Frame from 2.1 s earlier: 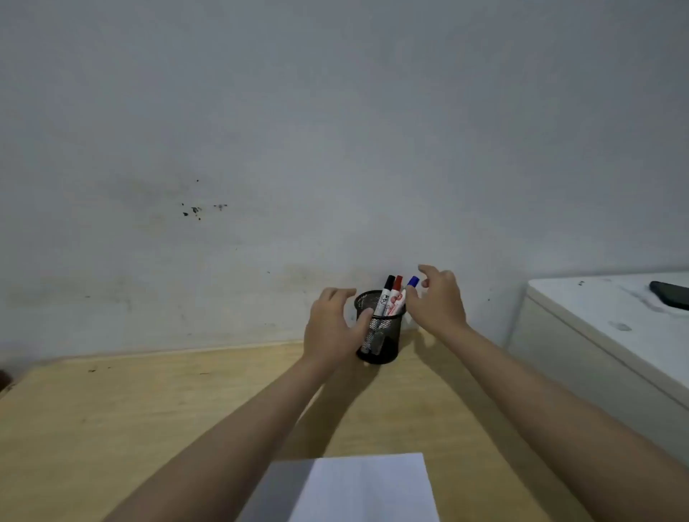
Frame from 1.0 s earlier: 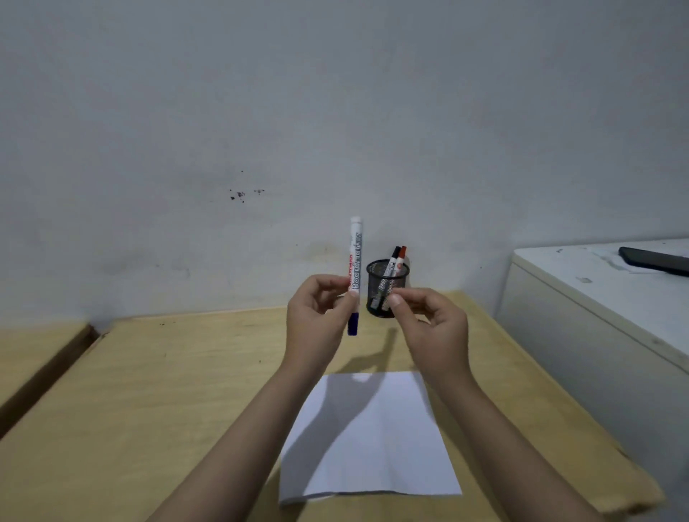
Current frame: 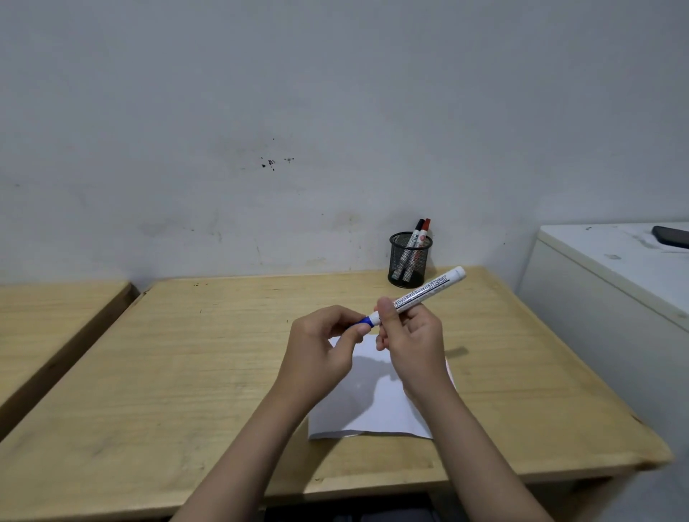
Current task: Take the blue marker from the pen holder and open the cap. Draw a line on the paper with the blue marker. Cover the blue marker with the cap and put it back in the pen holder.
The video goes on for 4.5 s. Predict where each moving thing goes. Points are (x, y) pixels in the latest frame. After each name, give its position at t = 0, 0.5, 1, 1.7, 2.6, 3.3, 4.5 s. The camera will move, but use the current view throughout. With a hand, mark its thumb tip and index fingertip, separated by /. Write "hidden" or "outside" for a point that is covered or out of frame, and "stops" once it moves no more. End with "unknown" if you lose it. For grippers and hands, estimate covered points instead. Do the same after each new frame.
blue marker: (416, 297) (432, 283) (409, 285) (354, 321) (352, 326) (362, 323) (417, 293)
blue marker cap: (364, 323) (324, 308) (328, 316) (324, 312) (324, 312) (324, 312) (356, 290)
left hand: (360, 322)/(367, 325) (327, 314)/(331, 305) (329, 323)/(322, 303) (323, 359)/(316, 340) (321, 356)/(312, 340) (321, 358)/(312, 341) (351, 295)/(353, 289)
right hand: (380, 296)/(378, 314) (400, 282)/(398, 298) (368, 283)/(375, 299) (318, 317)/(336, 323) (320, 323)/(335, 328) (330, 315)/(343, 322) (372, 269)/(391, 289)

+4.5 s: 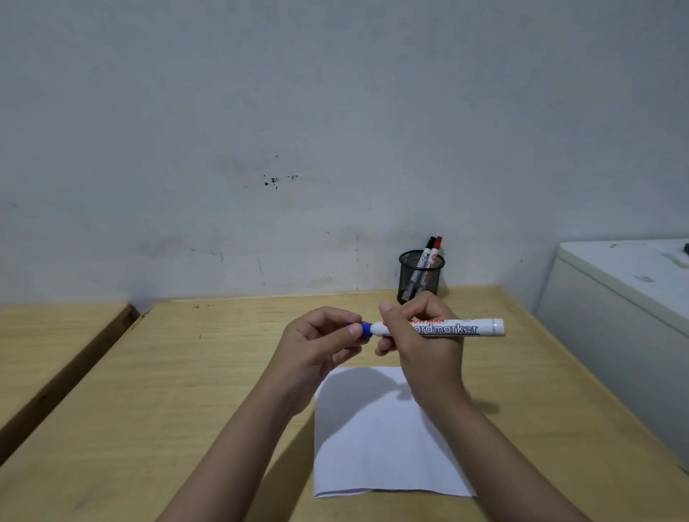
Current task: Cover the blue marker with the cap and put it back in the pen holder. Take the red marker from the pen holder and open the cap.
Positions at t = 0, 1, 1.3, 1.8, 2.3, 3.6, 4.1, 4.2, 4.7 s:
blue marker: (433, 328) (398, 307) (433, 260) (441, 250) (425, 273) stops
blue marker cap: (364, 329) (357, 293) (427, 238) (451, 227) (438, 245) stops
red marker: (427, 266) (427, 266) (427, 266) (427, 266) (430, 263) (440, 320) (443, 326) (442, 324) (464, 302)
red marker cap: (437, 242) (437, 242) (437, 242) (437, 242) (437, 241) (373, 339) (377, 354) (376, 354) (364, 362)
left hand: (359, 332)/(361, 324) (366, 292)/(365, 287) (405, 249)/(403, 239) (422, 257)/(410, 254) (425, 261)/(410, 256) (391, 350)/(382, 330) (389, 356)/(385, 353) (385, 359)/(384, 355) (361, 357)/(368, 365)
right hand: (382, 302)/(404, 326) (384, 316)/(395, 301) (431, 257)/(433, 221) (444, 241)/(450, 222) (432, 242)/(441, 238) (433, 300)/(433, 322) (397, 332)/(394, 342) (396, 332)/(396, 340) (417, 308)/(413, 313)

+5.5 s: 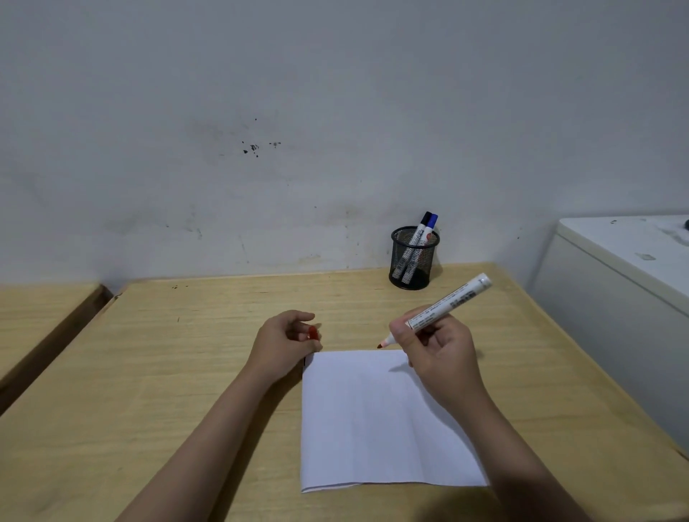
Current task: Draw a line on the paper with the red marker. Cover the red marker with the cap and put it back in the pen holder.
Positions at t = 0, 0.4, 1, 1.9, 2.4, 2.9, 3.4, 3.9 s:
red marker: (436, 311) (384, 324) (355, 339) (347, 339) (364, 336) (399, 315) (413, 315) (429, 323)
red marker cap: (313, 334) (315, 335) (315, 335) (315, 335) (315, 335) (318, 319) (338, 317) (354, 332)
left hand: (316, 346)/(314, 320) (324, 389)/(312, 362) (317, 375)/(308, 354) (312, 371)/(305, 355) (312, 372)/(306, 345) (320, 322)/(323, 318) (335, 328)/(336, 316) (353, 339)/(350, 325)
right hand: (391, 323)/(396, 328) (333, 323)/(347, 326) (319, 331)/(336, 344) (316, 341)/(330, 348) (330, 327)/(344, 339) (364, 293)/(378, 310) (361, 292)/(382, 315) (355, 301)/(391, 326)

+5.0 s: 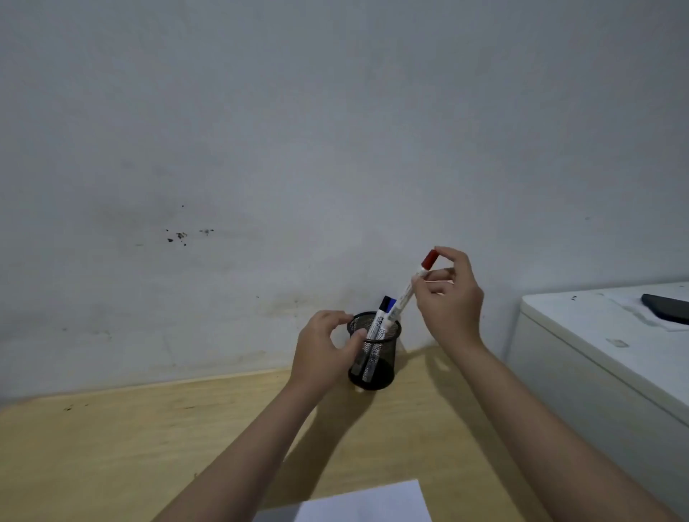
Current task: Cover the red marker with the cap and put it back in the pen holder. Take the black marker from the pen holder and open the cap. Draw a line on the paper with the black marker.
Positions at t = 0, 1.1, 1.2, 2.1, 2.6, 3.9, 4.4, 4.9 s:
red marker: (409, 291) hidden hidden (384, 340) stops
red marker cap: (430, 259) hidden hidden (394, 306) stops
black marker: (370, 336) (370, 322) (371, 317) outside outside outside (320, 455) (296, 477)
black marker cap: (385, 303) (377, 293) (382, 285) outside outside (242, 475) stops
left hand: (363, 330)/(355, 318) (369, 336)/(359, 321) (364, 329)/(358, 319) outside outside (233, 483)/(248, 470) outside/(233, 511) outside/(232, 516)
right hand: (418, 276)/(433, 251) (376, 296)/(371, 283) (381, 289)/(374, 278) outside outside outside (262, 453)/(279, 457) (254, 477)/(277, 490)

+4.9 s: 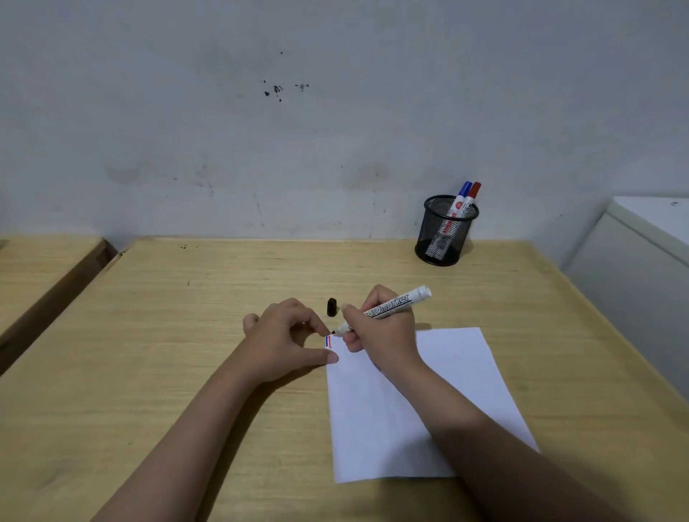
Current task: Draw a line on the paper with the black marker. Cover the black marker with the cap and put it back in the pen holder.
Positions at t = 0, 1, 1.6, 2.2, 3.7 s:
black marker: (384, 310) (385, 312) (433, 289) (495, 298) (531, 156)
black marker cap: (332, 307) (332, 307) (339, 305) (397, 304) (578, 104)
left hand: (341, 359)/(330, 331) (339, 359)/(328, 336) (336, 305)/(343, 301) (391, 312)/(389, 292) (444, 195)/(431, 194)
right hand: (346, 308)/(369, 316) (350, 313)/(369, 320) (390, 268)/(414, 286) (422, 267)/(458, 296) (556, 128)/(589, 88)

